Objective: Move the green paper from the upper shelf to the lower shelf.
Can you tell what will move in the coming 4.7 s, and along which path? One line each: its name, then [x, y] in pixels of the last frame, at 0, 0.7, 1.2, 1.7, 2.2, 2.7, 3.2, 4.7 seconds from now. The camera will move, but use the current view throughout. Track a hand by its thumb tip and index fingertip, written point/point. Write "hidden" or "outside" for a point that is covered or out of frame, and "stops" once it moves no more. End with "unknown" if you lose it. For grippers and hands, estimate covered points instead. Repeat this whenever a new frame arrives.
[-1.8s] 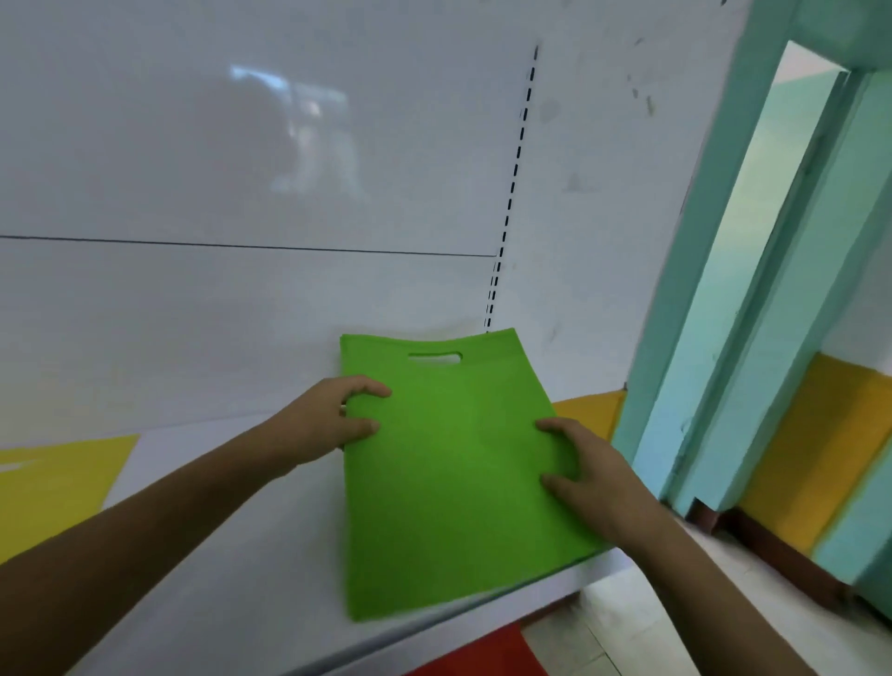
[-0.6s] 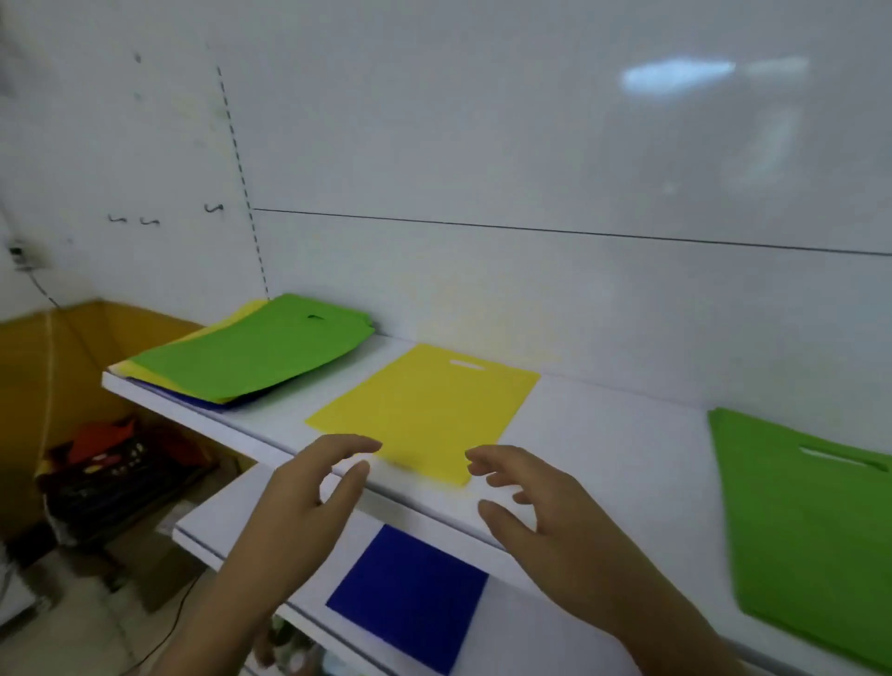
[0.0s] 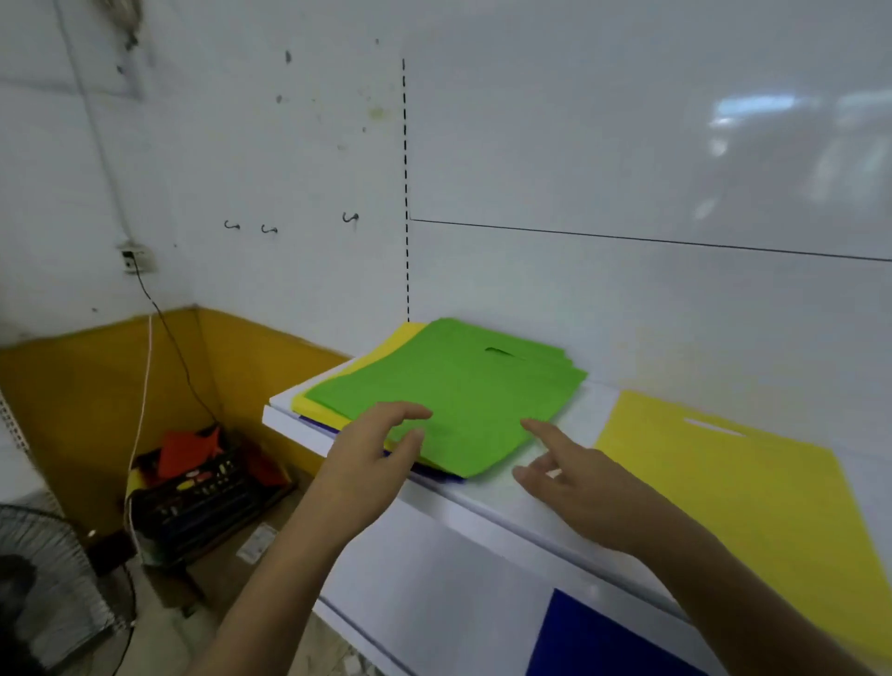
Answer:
bunch of green bags: [453, 390] [458, 395] [473, 410] [479, 412] [490, 423] [487, 429] [488, 429] outside
left hand: [419, 424]/[434, 408] [392, 366]/[405, 369] [386, 365]/[405, 351] [384, 340]/[395, 342] [414, 343]/[417, 354] [428, 359]/[439, 334] [420, 356]/[436, 333] outside
right hand: [507, 462]/[511, 415] [494, 411]/[505, 386] [505, 430]/[509, 405] [502, 422]/[505, 406] [500, 420]/[501, 400] [497, 421]/[495, 401] [498, 416]/[498, 391] unknown

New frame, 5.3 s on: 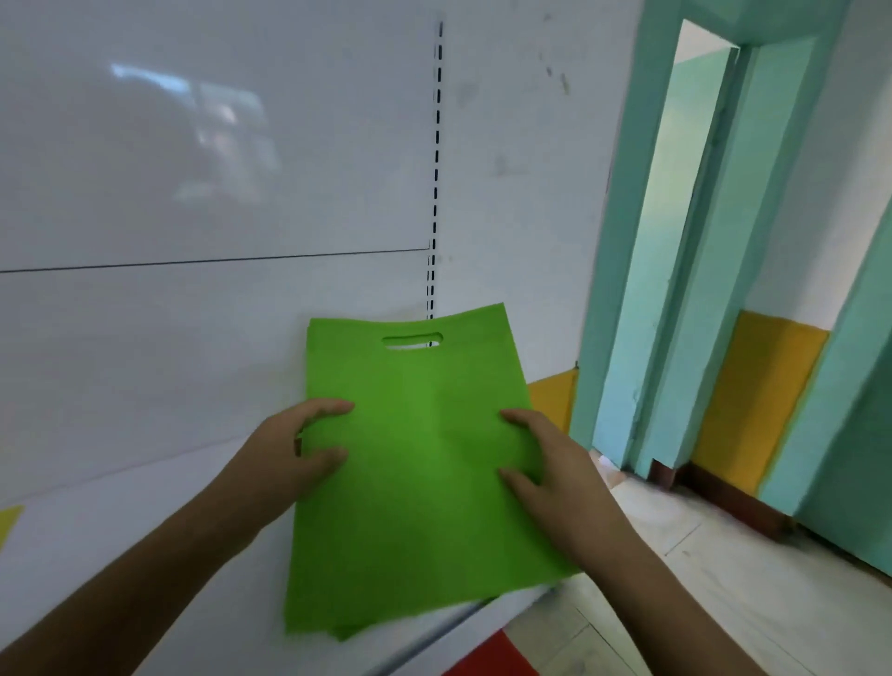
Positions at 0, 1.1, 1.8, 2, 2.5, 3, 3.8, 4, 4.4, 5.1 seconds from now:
bunch of green bags: [418, 467] [504, 427] stops

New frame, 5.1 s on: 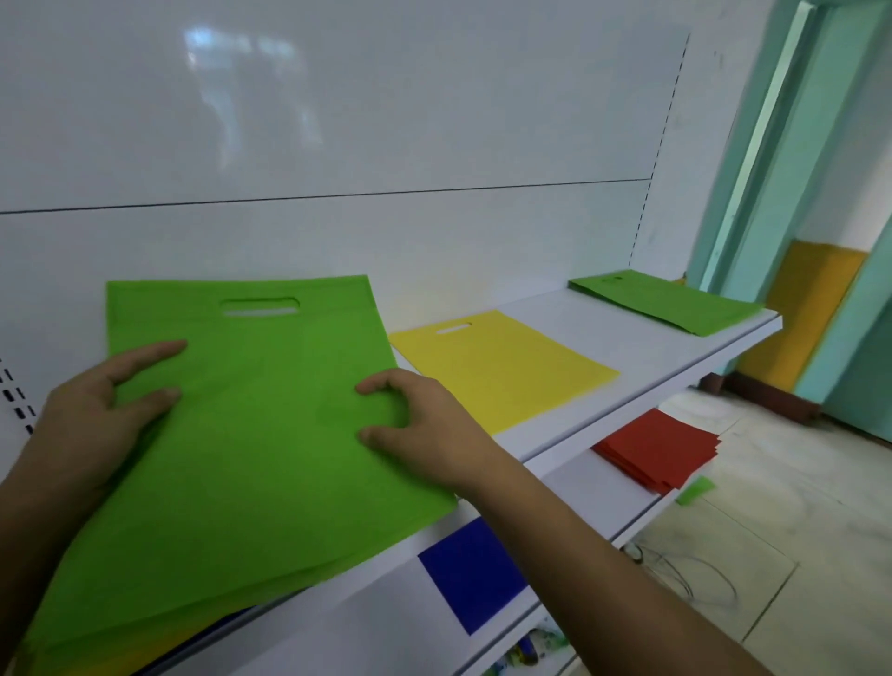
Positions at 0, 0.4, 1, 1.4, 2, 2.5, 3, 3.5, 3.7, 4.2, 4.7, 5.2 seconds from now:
bunch of green bags: [251, 443] [316, 438] [658, 402] [684, 342] [625, 337] [628, 336] [602, 294] stops
bunch of green bags: hidden hidden [292, 430] [292, 430] [292, 430] [292, 430] [292, 430] [292, 430] [292, 430] [292, 430] [309, 439] [292, 449]
left hand: [176, 391]/[182, 337] [237, 361]/[241, 306] [688, 317]/[701, 275] [700, 279]/[717, 260] [650, 311]/[656, 294] [648, 304]/[654, 292] [678, 323]/[684, 305] [582, 502]/[582, 458] [405, 493]/[404, 450] [236, 432]/[184, 438] [183, 444]/[187, 423] [210, 448]/[209, 408]
right hand: [360, 430]/[357, 384] [451, 423]/[441, 365] [852, 400]/[852, 348] [816, 329]/[812, 299] [704, 292]/[687, 275] [717, 282]/[700, 272] [712, 312]/[697, 303] [548, 404]/[518, 385] [441, 411]/[404, 386] [385, 405]/[359, 392] [400, 410]/[384, 384] [382, 427]/[363, 391]

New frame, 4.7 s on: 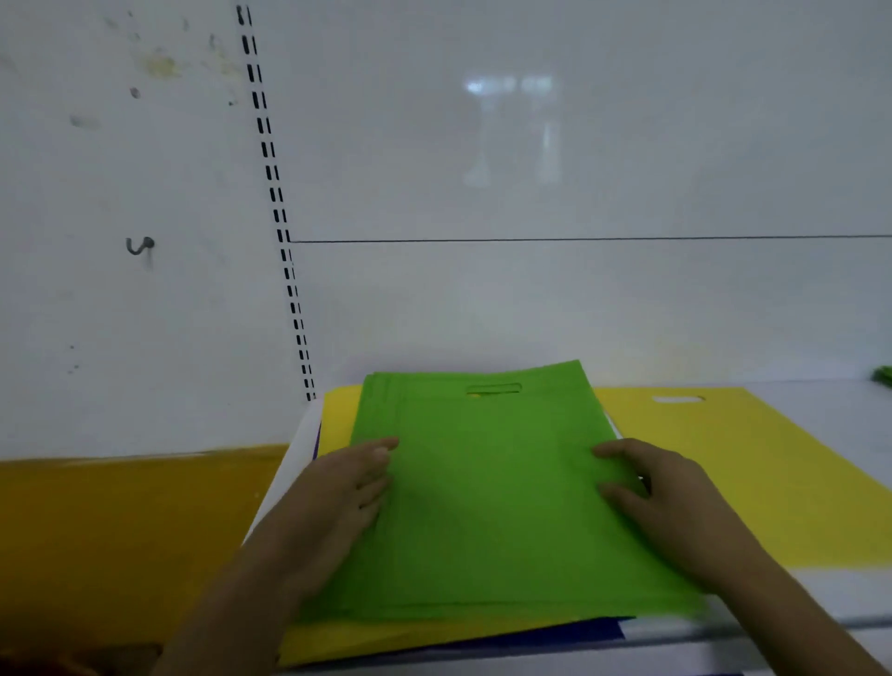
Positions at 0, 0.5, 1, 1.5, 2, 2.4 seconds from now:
bunch of green bags: [502, 488] [483, 489] [477, 471] [531, 463] outside outside
left hand: [404, 462]/[409, 440] [418, 464]/[425, 427] [405, 437]/[394, 363] [436, 446]/[450, 378] outside outside
right hand: [603, 490]/[591, 454] [578, 501]/[568, 457] [571, 483]/[563, 416] [639, 490]/[646, 403] outside outside

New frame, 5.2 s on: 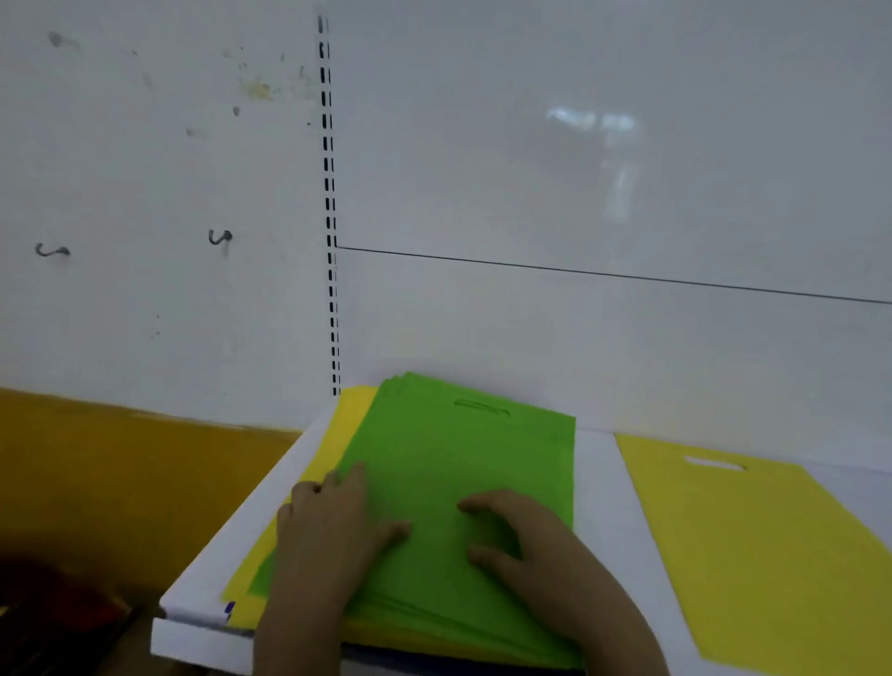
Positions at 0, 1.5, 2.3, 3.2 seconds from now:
bunch of green bags: [446, 502] [465, 506] [443, 487] [550, 427]
left hand: [411, 507]/[362, 454] [387, 454]/[358, 436] [355, 471]/[372, 400] [444, 489]/[430, 406]
right hand: [464, 550]/[457, 496] [552, 505]/[525, 465] [523, 532]/[511, 480] [692, 561]/[690, 469]

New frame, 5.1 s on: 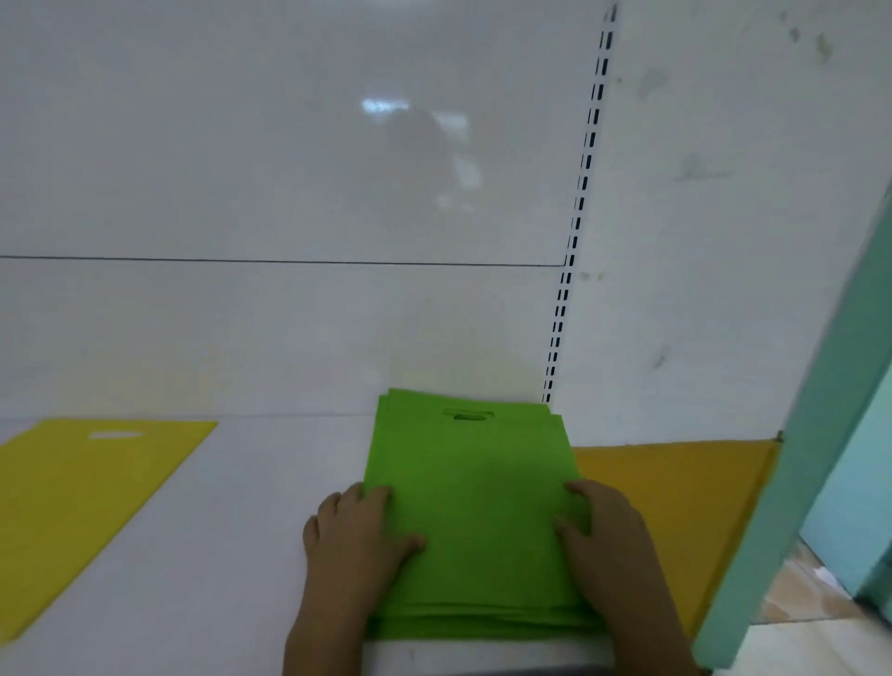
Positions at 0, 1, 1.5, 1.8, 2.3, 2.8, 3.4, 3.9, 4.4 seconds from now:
bunch of green bags: [477, 509] [440, 413] stops
left hand: [423, 520]/[389, 472] outside outside outside outside outside outside outside outside
right hand: [561, 525]/[567, 483] outside outside outside outside outside outside outside outside

